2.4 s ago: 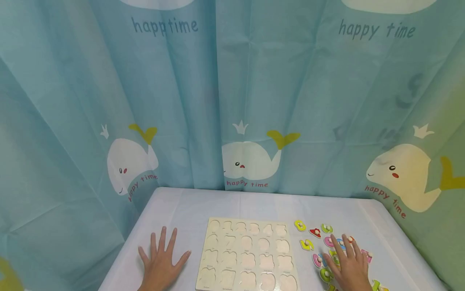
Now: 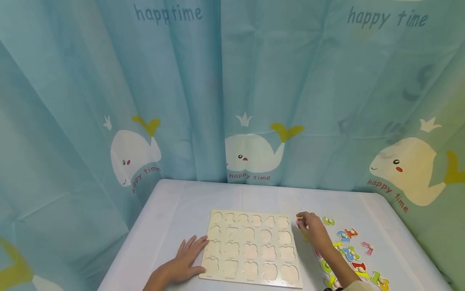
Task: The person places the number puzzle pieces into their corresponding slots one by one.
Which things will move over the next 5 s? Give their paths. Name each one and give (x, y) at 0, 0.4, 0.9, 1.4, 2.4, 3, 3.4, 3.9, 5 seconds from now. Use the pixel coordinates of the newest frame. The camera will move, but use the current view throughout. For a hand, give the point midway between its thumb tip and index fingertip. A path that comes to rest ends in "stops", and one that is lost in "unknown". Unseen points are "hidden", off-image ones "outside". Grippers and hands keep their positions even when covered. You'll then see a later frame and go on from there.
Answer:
pink number 0 puzzle piece: (299, 223) (275, 222) (248, 224) (230, 222) (216, 217) stops
right hand: (299, 221) (272, 221) (247, 222) (228, 220) (214, 216) (221, 211) (259, 207) (297, 212) (354, 230)

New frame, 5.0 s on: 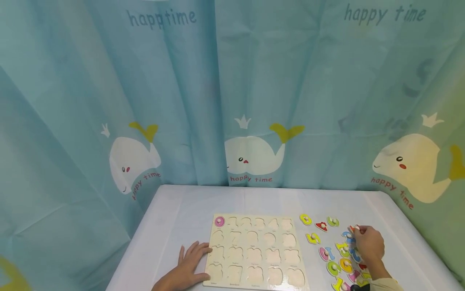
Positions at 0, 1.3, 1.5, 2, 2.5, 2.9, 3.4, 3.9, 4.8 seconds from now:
orange-red number 1 puzzle piece: (356, 230) (246, 226) (243, 226) (232, 222) stops
blue number 2 puzzle piece: (348, 237) (348, 237) (348, 237) (348, 237) (348, 237) (348, 237) (348, 237) (348, 237) (297, 223)
right hand: (359, 230) (246, 225) (242, 226) (233, 224) (233, 221) (259, 213) (307, 212) (344, 233) (300, 222)

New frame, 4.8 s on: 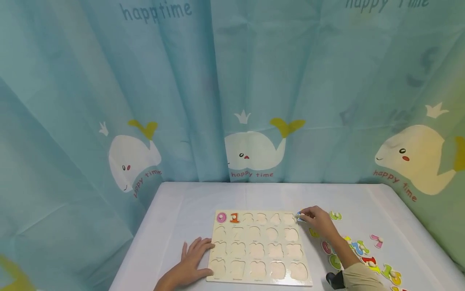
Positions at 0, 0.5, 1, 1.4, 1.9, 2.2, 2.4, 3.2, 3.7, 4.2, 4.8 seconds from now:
blue number 2 puzzle piece: (299, 217) (268, 218) (252, 218) (248, 218) stops
green number 3 puzzle piece: (336, 216) (336, 216) (336, 216) (336, 216) (336, 216) (336, 216) (336, 216) (335, 216) (315, 208) (277, 216) (265, 220)
right hand: (302, 217) (270, 217) (252, 220) (246, 219) (248, 215) (267, 206) (297, 203) (339, 217) (316, 208) (280, 215) (264, 221)

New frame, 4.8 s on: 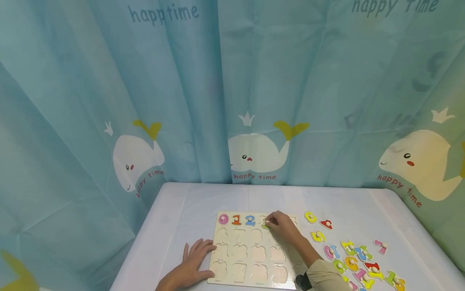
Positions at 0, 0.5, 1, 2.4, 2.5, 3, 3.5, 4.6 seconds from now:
red number 4 puzzle piece: (326, 224) (326, 224) (326, 224) (321, 220) (313, 219) (283, 222) (277, 222) (277, 221)
right hand: (266, 224) (263, 221) (265, 219) (317, 222) (311, 221) (282, 224) (276, 223) (304, 224)

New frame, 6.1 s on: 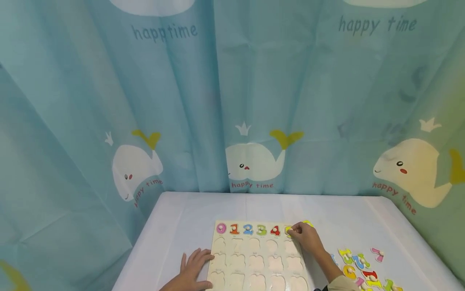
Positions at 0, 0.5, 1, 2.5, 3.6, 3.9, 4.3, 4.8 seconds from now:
orange-yellow number 6 puzzle piece: (349, 272) (349, 272) (349, 272) (349, 272) (321, 253) (278, 246) (235, 248) (218, 245)
right hand: (291, 233) (289, 232) (290, 232) (355, 248) (320, 254) (279, 247) (236, 248) (218, 245)

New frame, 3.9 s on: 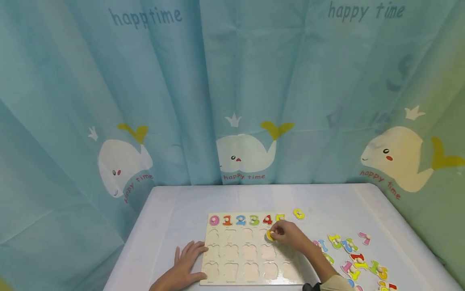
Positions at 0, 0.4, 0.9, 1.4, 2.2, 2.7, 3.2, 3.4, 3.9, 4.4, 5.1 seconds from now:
orange-yellow number 6 puzzle piece: (270, 235) (228, 239) (211, 237) stops
pink number 7 puzzle piece: (365, 238) (365, 238) (365, 238) (365, 238) (365, 238) (348, 234) (332, 230) (326, 228) (258, 233) (244, 235) (229, 235)
right hand: (272, 236) (229, 238) (211, 237) (212, 236) (273, 229) (353, 231) unknown

